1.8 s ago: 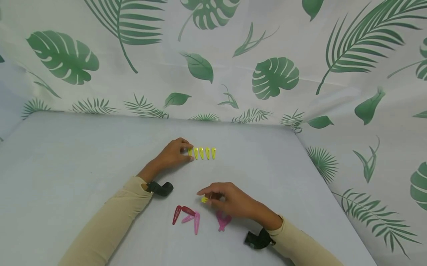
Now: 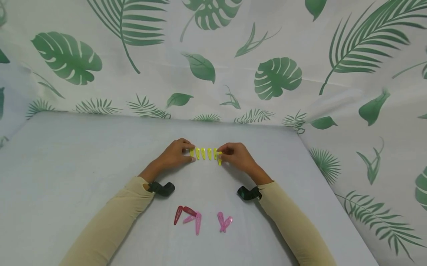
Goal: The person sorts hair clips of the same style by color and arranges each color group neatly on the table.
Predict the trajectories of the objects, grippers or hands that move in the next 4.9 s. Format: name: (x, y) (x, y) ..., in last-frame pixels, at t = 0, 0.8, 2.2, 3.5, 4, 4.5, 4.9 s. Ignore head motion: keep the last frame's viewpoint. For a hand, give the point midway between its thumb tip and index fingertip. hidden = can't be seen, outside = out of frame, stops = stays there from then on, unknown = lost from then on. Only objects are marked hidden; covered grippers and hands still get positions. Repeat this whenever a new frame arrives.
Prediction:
pink hair clip: (198, 223) (198, 223) (198, 223) (198, 222) (198, 230) (201, 203) (193, 186)
pink hair clip: (221, 219) (221, 219) (221, 219) (220, 218) (220, 215) (219, 208) (217, 200)
left hand: (202, 152) (202, 152) (211, 176) (208, 222) (208, 220) (210, 195) (205, 178)
right hand: (226, 154) (228, 149) (227, 174) (226, 217) (225, 213) (223, 205) (221, 194)

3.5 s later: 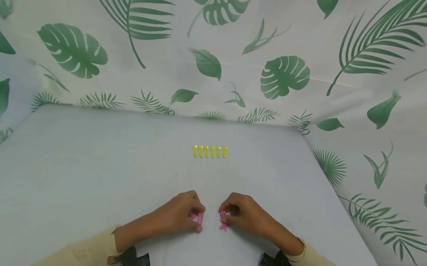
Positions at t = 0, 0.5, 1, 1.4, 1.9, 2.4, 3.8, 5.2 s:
pink hair clip: (200, 220) (200, 228) (204, 201) (196, 184) (194, 175) (193, 171) (194, 167) (195, 168)
pink hair clip: (223, 217) (223, 214) (222, 207) (219, 199) (212, 178) (205, 169) stops
left hand: (211, 220) (210, 218) (213, 194) (208, 177) (206, 167) (205, 162) (204, 166) (205, 168)
right hand: (228, 216) (228, 212) (226, 204) (224, 193) (218, 172) (212, 165) (209, 164) (215, 169)

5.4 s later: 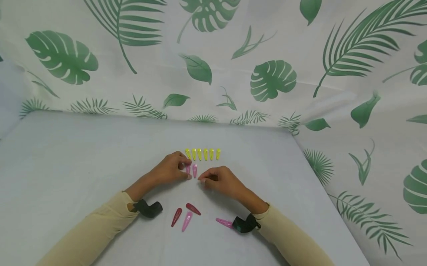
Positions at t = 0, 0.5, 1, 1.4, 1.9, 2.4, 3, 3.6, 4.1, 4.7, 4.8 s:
pink hair clip: (187, 221) (187, 221) (187, 221) (187, 221) (186, 219) (189, 220) (193, 204) (203, 181) (204, 174) (203, 170) (203, 170)
right hand: (208, 181) (203, 209) (199, 212) (194, 216) (192, 220) (195, 219) (198, 203) (209, 179) (210, 170) (209, 166) (209, 166)

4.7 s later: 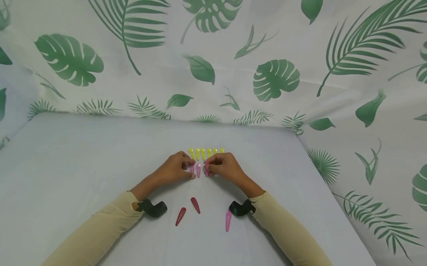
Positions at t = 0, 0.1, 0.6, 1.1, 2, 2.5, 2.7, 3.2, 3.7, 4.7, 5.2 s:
pink hair clip: (228, 221) (228, 221) (228, 221) (228, 221) (228, 221) (228, 221) (228, 221) (228, 221) (228, 221) (224, 203) (222, 192)
right hand: (213, 166) (212, 165) (210, 166) (211, 166) (214, 168) (222, 177) (229, 183) (238, 203) (233, 217) (229, 199) (227, 187)

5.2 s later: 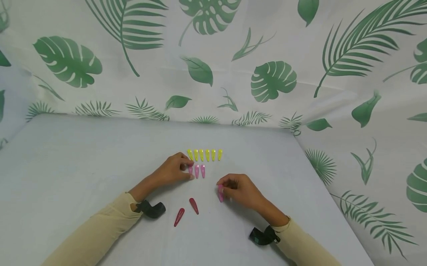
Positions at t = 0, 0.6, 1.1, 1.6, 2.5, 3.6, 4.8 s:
pink hair clip: (220, 192) (215, 177) (210, 171) stops
dark red hair clip: (179, 216) (179, 216) (179, 216) (179, 216) (179, 216) (178, 217) (181, 208)
dark red hair clip: (193, 205) (193, 205) (193, 205) (193, 205) (193, 205) (192, 202) (200, 196)
left hand: (201, 170) (201, 170) (201, 169) (201, 169) (203, 170) (192, 208) (194, 202)
right hand: (225, 188) (220, 173) (217, 167) (216, 166) (216, 165) (197, 205) (206, 195)

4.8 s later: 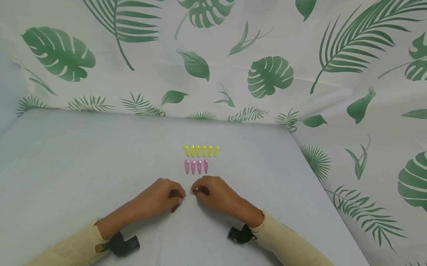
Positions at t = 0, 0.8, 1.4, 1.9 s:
dark red hair clip: (177, 204) (188, 186) stops
left hand: (190, 198) (198, 181) stops
right hand: (202, 191) (209, 186) (206, 184) (203, 182)

